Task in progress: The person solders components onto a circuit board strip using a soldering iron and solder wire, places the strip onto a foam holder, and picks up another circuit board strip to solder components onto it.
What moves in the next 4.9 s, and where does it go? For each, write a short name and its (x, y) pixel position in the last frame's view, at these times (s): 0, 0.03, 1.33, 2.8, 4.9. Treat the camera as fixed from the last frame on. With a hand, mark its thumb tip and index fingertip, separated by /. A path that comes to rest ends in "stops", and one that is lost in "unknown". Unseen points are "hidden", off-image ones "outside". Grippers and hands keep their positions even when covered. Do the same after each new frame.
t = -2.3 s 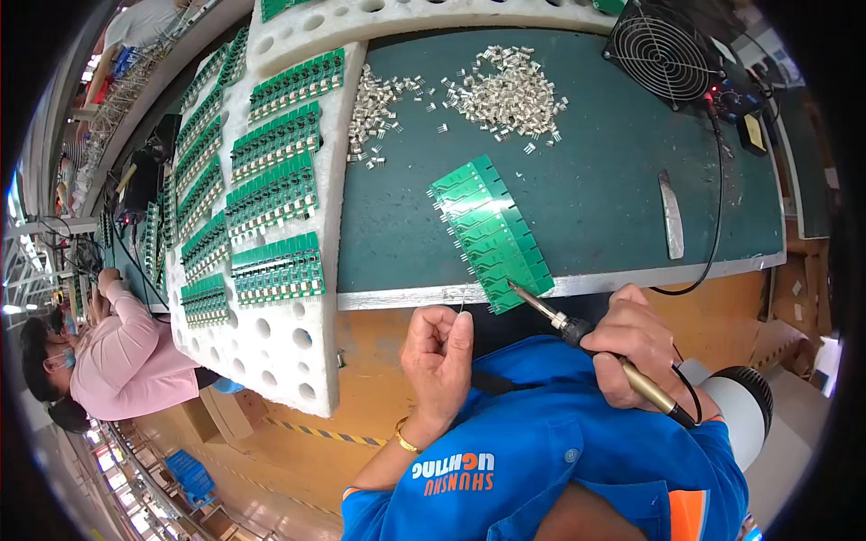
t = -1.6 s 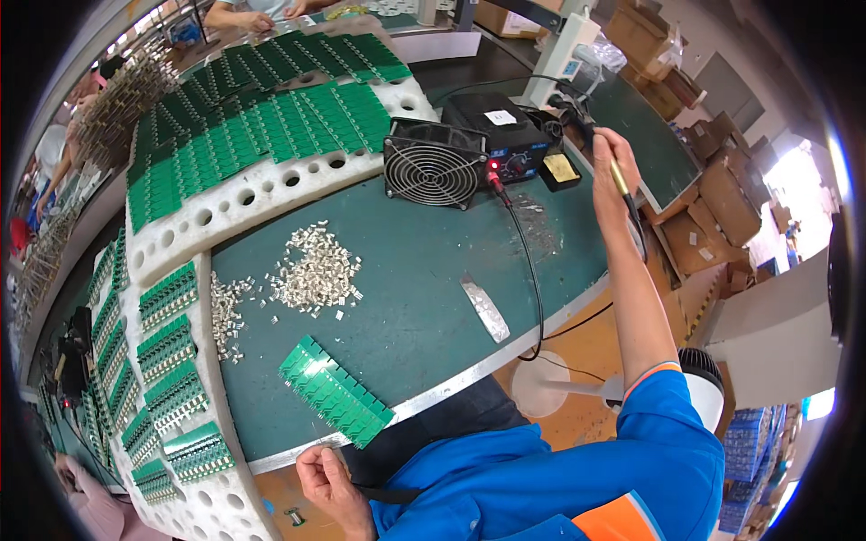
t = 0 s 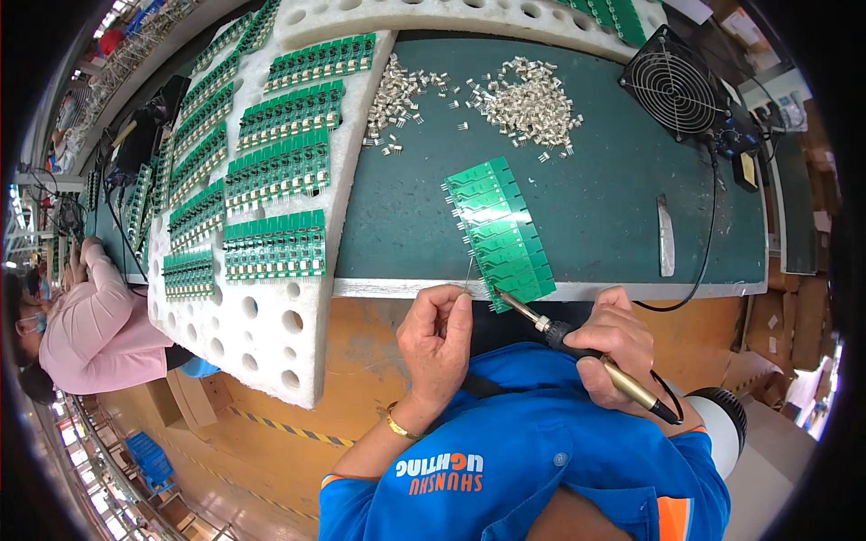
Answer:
soldering iron with gold handle: (585, 354) (584, 355) (603, 359) (596, 362) hidden
thin solder wire: (467, 280) (467, 280) (479, 321) stops
left hand: (462, 297)/(459, 297) (462, 297)/(459, 296) (476, 331)/(470, 339) (479, 333)/(473, 344) (484, 331)/(479, 341)
right hand: (568, 364)/(572, 340) (568, 364)/(573, 340) (587, 366)/(589, 347) (576, 374)/(580, 349) unknown

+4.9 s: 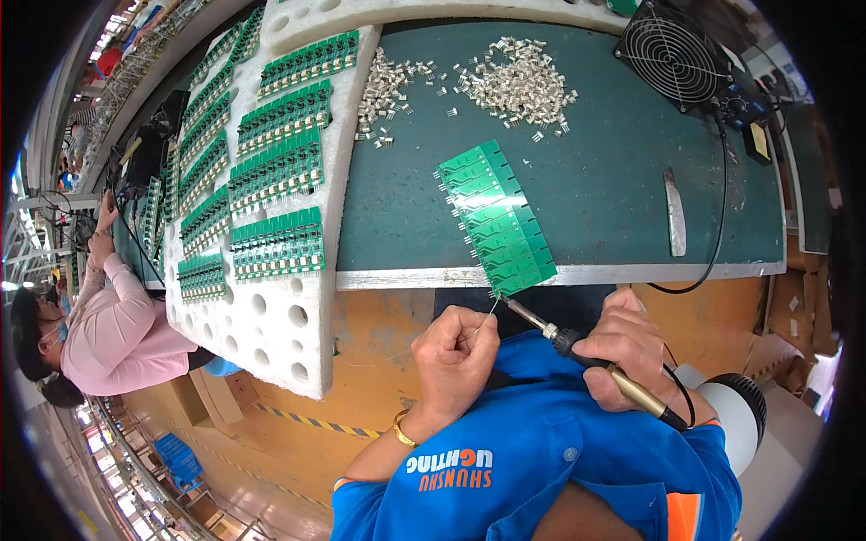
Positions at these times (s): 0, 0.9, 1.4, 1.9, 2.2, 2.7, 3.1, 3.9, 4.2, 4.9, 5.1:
soldering iron with gold handle: hidden (595, 360) (606, 359) (595, 358) (590, 360) (604, 363) (615, 332) (626, 292) (625, 279) (618, 269) (616, 267)
thin solder wire: (490, 311) (487, 310) (481, 305) (482, 305) (483, 305) (482, 303) (474, 302) (484, 295) stops
left hand: (489, 318)/(485, 328) (485, 318)/(479, 327) (480, 311)/(473, 321) (484, 310)/(475, 319) (484, 310)/(476, 318) (482, 306)/(476, 315) (487, 302)/(485, 297) (500, 292)/(504, 294) stops

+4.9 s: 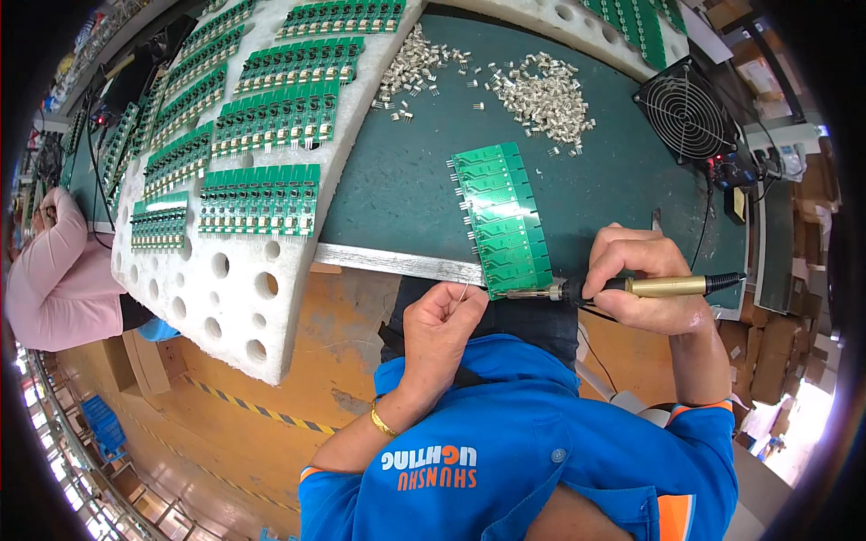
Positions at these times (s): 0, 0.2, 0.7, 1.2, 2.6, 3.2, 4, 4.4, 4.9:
soldering iron with gold handle: (612, 288) (611, 286) (636, 275) (629, 307) (550, 266) (556, 268) (551, 274) (581, 227) (515, 181)
thin solder wire: (463, 292) (460, 292) (460, 292) (457, 296) (476, 288) (466, 261) (473, 262) (466, 266) (474, 276)
left hand: (482, 298)/(481, 295) (480, 296)/(481, 295) (475, 292)/(479, 295) (477, 301)/(485, 296) (503, 302)/(496, 280) (489, 267)/(485, 241) (498, 276)/(494, 244) (492, 284)/(483, 244) (500, 286)/(484, 236)
right hand: (598, 302)/(593, 293) (596, 298)/(591, 292) (620, 295)/(615, 287) (641, 307)/(616, 297) (528, 288)/(543, 277) (531, 289)/(544, 279) (529, 293)/(544, 284) (539, 254)/(567, 224) (493, 211)/(494, 173)

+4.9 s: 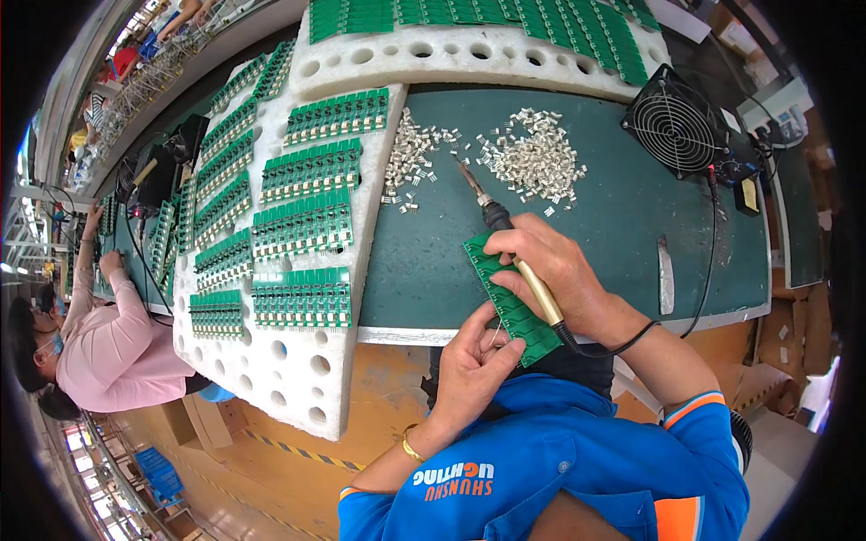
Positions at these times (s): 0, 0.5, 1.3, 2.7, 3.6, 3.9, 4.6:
soldering iron with gold handle: (514, 250) (518, 248) (601, 274) (644, 309) (668, 314) (653, 307) (639, 308)
thin solder wire: (495, 334) (498, 332) (455, 332) (532, 99) (548, 111) hidden hidden
green circuit board strip: (511, 300) (515, 298) (473, 267) outside (651, 49) (650, 42) hidden
left hand: (518, 341)/(501, 295) (519, 342)/(503, 297) (485, 329)/(463, 291) outside/(542, 1) (601, 49)/(596, 44) (557, 51)/(547, 47) (246, 367)/(248, 355)
right hand: (501, 278)/(492, 250) (508, 274)/(496, 247) (583, 290)/(589, 287) (615, 320)/(646, 318) (636, 327)/(662, 322) (634, 324)/(632, 305) (620, 323)/(623, 316)

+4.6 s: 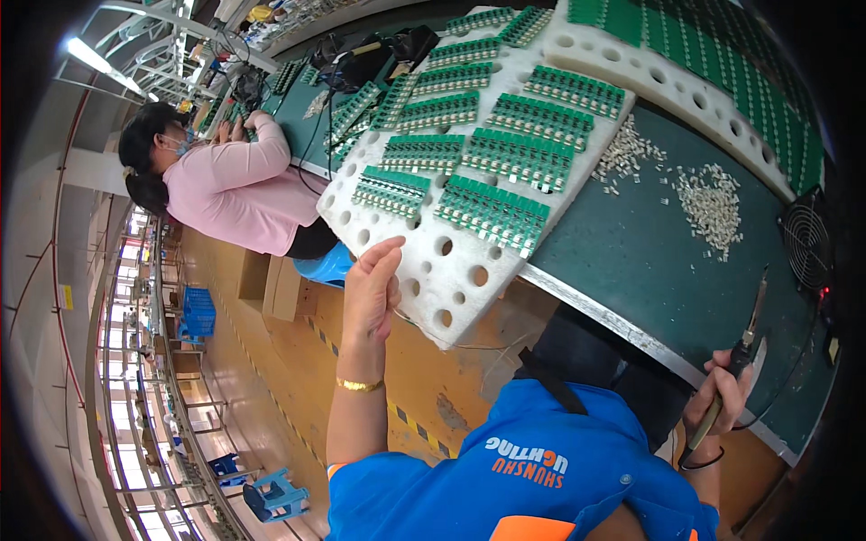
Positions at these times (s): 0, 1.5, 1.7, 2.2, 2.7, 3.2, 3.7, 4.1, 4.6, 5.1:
soldering iron with gold handle: (733, 368) (714, 359) (712, 361) (711, 365) (717, 374) (730, 382) (732, 380) (733, 376) (731, 377) (681, 368)
thin solder wire: hidden hidden hidden (340, 292) (429, 274) (633, 234) (638, 326) (635, 373) (644, 364) (648, 376)
green circuit board strip: (391, 192) (388, 198) (387, 203) (363, 211) (500, 227) (684, 252) (678, 291) (664, 291) stops
left hand: (394, 248)/(400, 239) (356, 197)/(344, 201) (348, 198)/(337, 203) (319, 220)/(317, 226) (417, 204)/(408, 202) (646, 246)/(645, 236) (635, 332)/(654, 331) (634, 352)/(645, 346) (637, 356)/(645, 344) (636, 379)/(637, 378)
right hand: (714, 376)/(721, 367) (693, 370)/(703, 360) (694, 367)/(703, 357) (689, 374)/(699, 363) (694, 381)/(706, 368) (707, 383)/(720, 379) (708, 380)/(721, 377) (710, 374)/(723, 373) (706, 376)/(719, 374) (649, 378)/(670, 369)

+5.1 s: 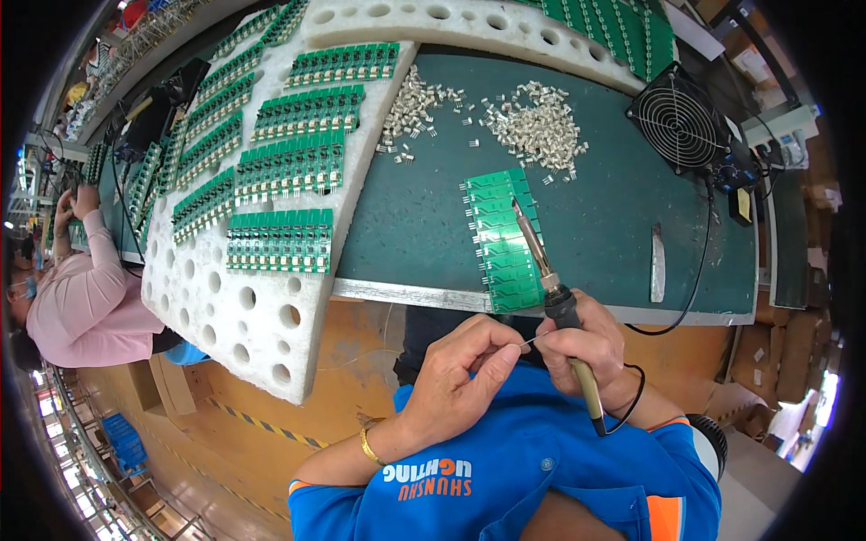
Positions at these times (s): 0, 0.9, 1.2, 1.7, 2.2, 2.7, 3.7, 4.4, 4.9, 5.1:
soldering iron with gold handle: (564, 318) (591, 238) (574, 242) (565, 236) (562, 240) (562, 239) (550, 249) (544, 263) stops
thin solder wire: (529, 341) (426, 252) (422, 230) (426, 232) stops
left hand: (516, 348)/(517, 344) (415, 278)/(411, 278) (412, 252)/(413, 259) (413, 254)/(415, 260) unknown
right hand: (530, 342)/(550, 326) (578, 247)/(575, 216) (553, 235)/(555, 226) (538, 224)/(541, 222) (535, 226)/(537, 225) (536, 227)/(536, 225) (523, 244)/(531, 233) (512, 265)/(526, 245) stops

